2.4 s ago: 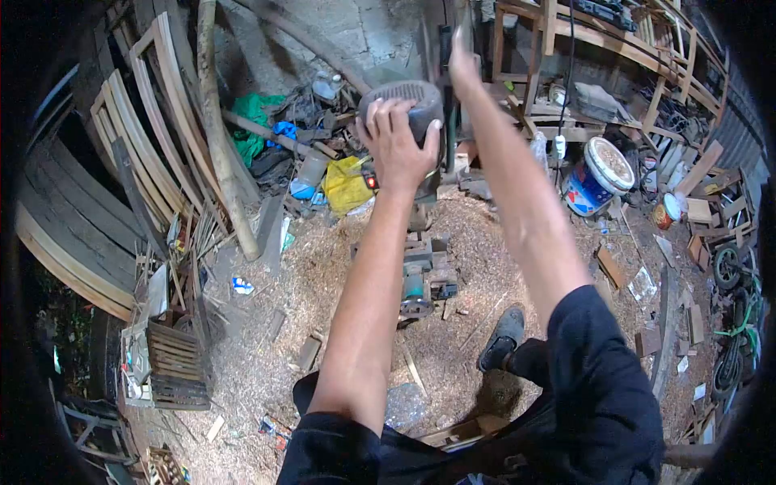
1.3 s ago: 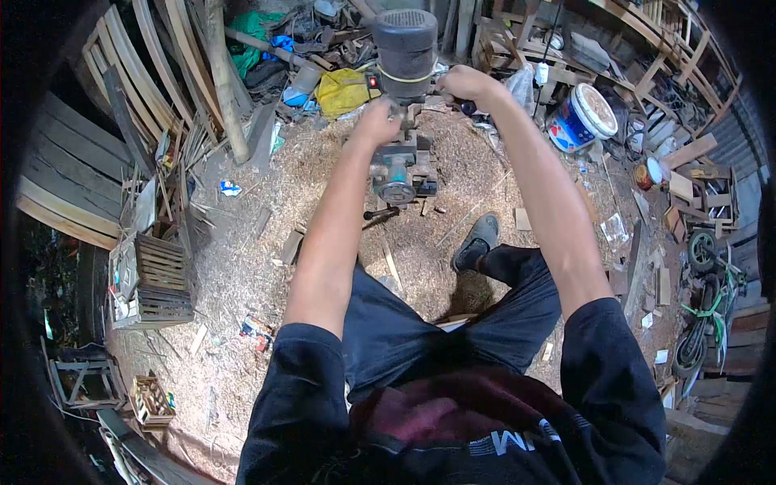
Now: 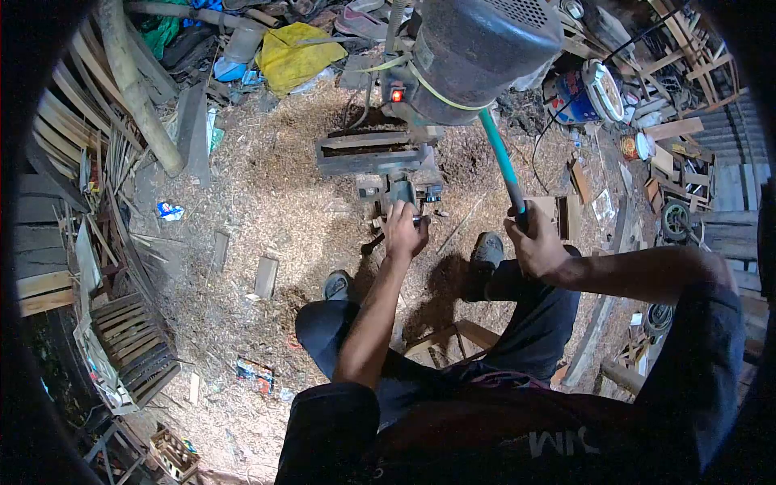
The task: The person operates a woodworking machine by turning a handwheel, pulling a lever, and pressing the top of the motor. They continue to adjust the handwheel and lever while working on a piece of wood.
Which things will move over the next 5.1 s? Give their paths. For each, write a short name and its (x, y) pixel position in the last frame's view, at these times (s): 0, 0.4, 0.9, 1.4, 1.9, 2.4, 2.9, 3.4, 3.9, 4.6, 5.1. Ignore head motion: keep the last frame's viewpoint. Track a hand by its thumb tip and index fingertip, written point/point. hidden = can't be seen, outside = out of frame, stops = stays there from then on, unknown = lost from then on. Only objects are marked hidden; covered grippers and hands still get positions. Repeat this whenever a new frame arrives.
long teal lever with black grip: (503, 164) (466, 176) (459, 162) (535, 37) outside hidden hidden hidden outside (567, 146) (535, 134)
round metal handwheel: (403, 218) (406, 219) (406, 218) (406, 223) (406, 223) (402, 224) (403, 224) (407, 225) (418, 240) (418, 240) (411, 241)
left hand: (423, 216)/(413, 213) (423, 217)/(415, 212) (423, 222)/(416, 215) (392, 262)/(382, 242) (379, 253)/(365, 248) (359, 250)/(352, 241) (365, 243)/(359, 243) (366, 242)/(359, 241) (568, 64)/outside (547, 75)/(538, 1) (416, 214)/(401, 200)
right hand: (507, 223)/(512, 215) (455, 222)/(462, 210) (466, 229)/(475, 208) (635, 118)/(648, 79) (442, 238)/(441, 221) (409, 244)/(417, 235) (421, 228)/(425, 220) (426, 220)/(432, 214) outside (636, 189)/(604, 194) (543, 183)/(548, 178)

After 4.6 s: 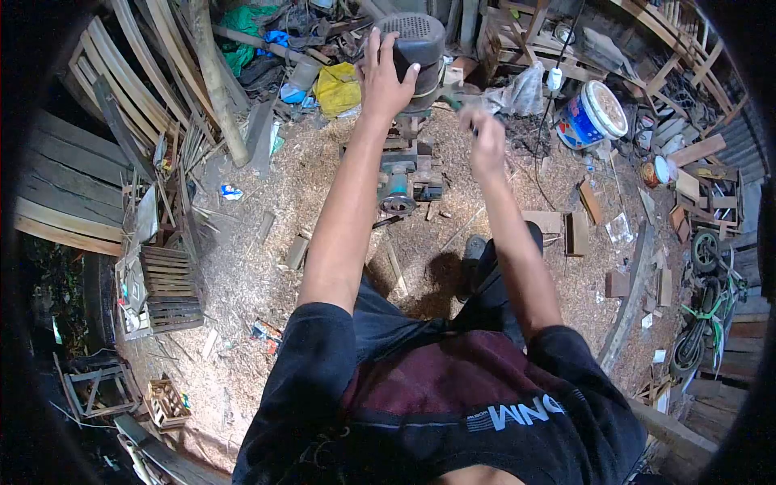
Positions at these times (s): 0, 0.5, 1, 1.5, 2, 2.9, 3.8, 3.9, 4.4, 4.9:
long teal lever with black grip: (463, 109) (463, 115) (461, 126) (453, 135) (452, 148) (443, 156) (439, 29) (439, 29) (439, 29) hidden
round metal handwheel: (398, 205) (391, 202) (393, 201) (393, 202) (394, 201) (393, 195) (398, 198) (398, 198) (398, 198) (396, 186)
left hand: (417, 66)/(393, 34) (399, 186)/(391, 178) (405, 201)/(398, 194) (406, 205)/(398, 195) (407, 200)/(400, 195) (405, 197)/(398, 193) (394, 166)/(378, 141) (391, 142)/(372, 112) (391, 162)/(382, 152) (392, 188)/(388, 188)
right hand: (482, 106)/(466, 119) (451, 135)/(464, 137) (452, 143)/(470, 149) (454, 164)/(467, 167) (453, 184)/(463, 181) (440, 201)/(450, 187) (440, 172)/(444, 167) (437, 172)/(441, 166) (449, 183)/(457, 183) (425, 193)/(437, 193)

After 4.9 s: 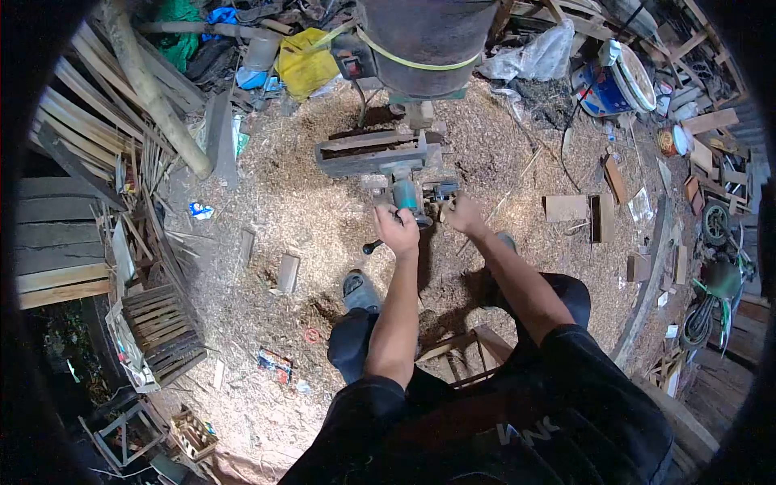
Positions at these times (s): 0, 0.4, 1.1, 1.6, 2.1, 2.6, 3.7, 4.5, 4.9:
right hand: (441, 202)/(455, 198) (436, 195)/(446, 194) (448, 188)/(439, 194) (442, 192)/(443, 192) (438, 193)/(441, 191) (446, 194)/(449, 195) (438, 202)/(445, 201) (451, 200)/(448, 199) (446, 216)/(452, 203)

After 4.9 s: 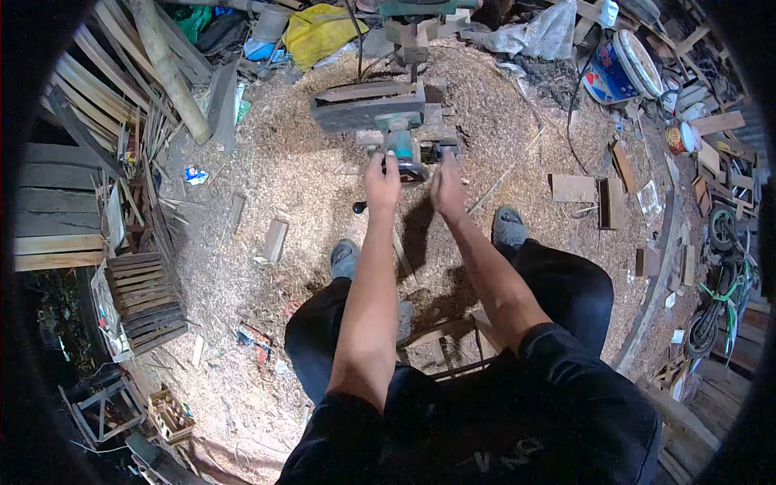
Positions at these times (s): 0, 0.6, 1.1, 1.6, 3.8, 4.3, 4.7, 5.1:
left hand: (391, 154)/(389, 163) (390, 154)/(390, 165) (391, 183)/(380, 168) (379, 113)/(344, 72) unknown
right hand: (444, 169)/(451, 157) (444, 195)/(448, 187) (469, 195)/(477, 201) (460, 94)/(458, 91) unknown

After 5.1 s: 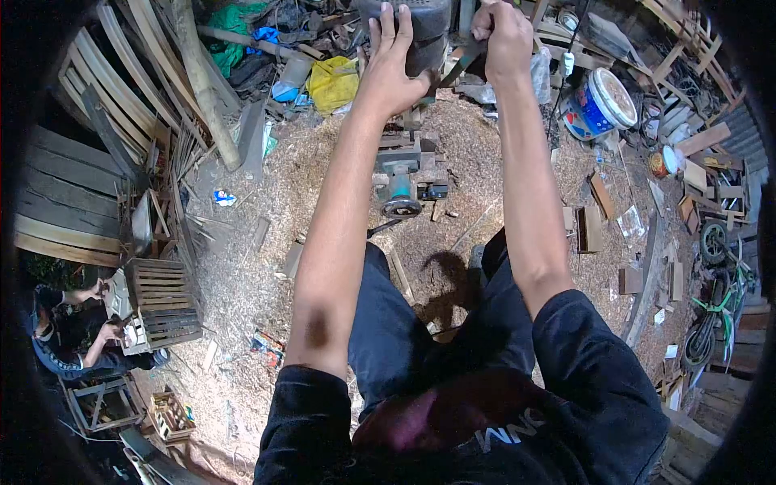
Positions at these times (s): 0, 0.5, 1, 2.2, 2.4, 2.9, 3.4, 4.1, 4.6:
long teal lever with black grip: (470, 55) (481, 93) (475, 91) (463, 32) (463, 32) (463, 32) (463, 32) (463, 7) (465, 19)
left hand: (426, 70)/(407, 5) (432, 74)/(403, 9) (428, 75)/(401, 10) (371, 225)/(360, 226) (377, 228)/(373, 230) (374, 231)/(372, 234) (378, 227)/(373, 232) (375, 52)/(353, 31) (433, 36)/outside
right hand: (493, 0)/(482, 23) (494, 63)/(488, 87) (495, 80)/(484, 100) (417, 228)/(424, 210) (414, 229)/(419, 214) (412, 231)/(416, 215) (422, 228)/(426, 214) outside outside

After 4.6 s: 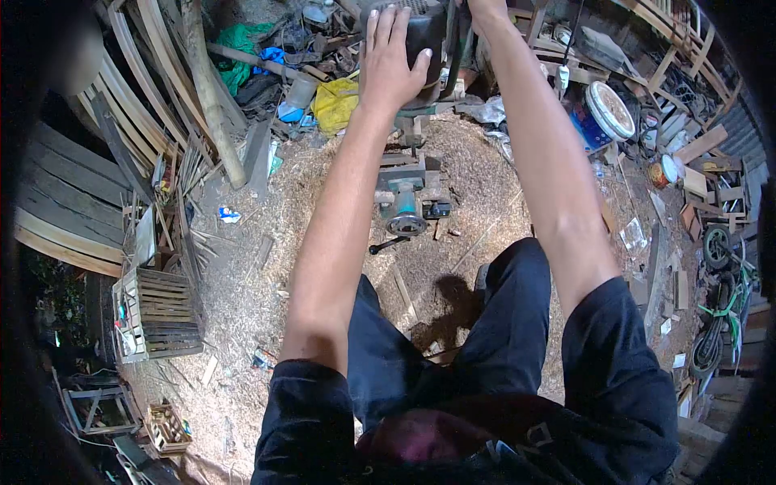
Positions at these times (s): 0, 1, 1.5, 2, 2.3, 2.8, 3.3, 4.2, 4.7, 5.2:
long teal lever with black grip: (462, 36) (476, 105) (468, 115) (455, 32) (442, 51) (442, 51) (442, 51) (442, 51) (447, 10) (453, 14)
left hand: (431, 51)/(410, 8) (431, 98)/(408, 42) (431, 101)/(408, 44) (426, 82)/(400, 27) (370, 166)/(359, 159) (385, 249)/(377, 252) (386, 247)/(382, 251) (378, 213)/(373, 214) (418, 21)/(396, 0) (419, 21)/(397, 2)
right hand: outside (490, 82)/(481, 101) (489, 119)/(481, 131) (471, 24)/(471, 16) (430, 191)/(436, 186) (411, 227)/(422, 222) (412, 230)/(425, 224) (430, 198)/(437, 196) (455, 26)/(451, 37) outside

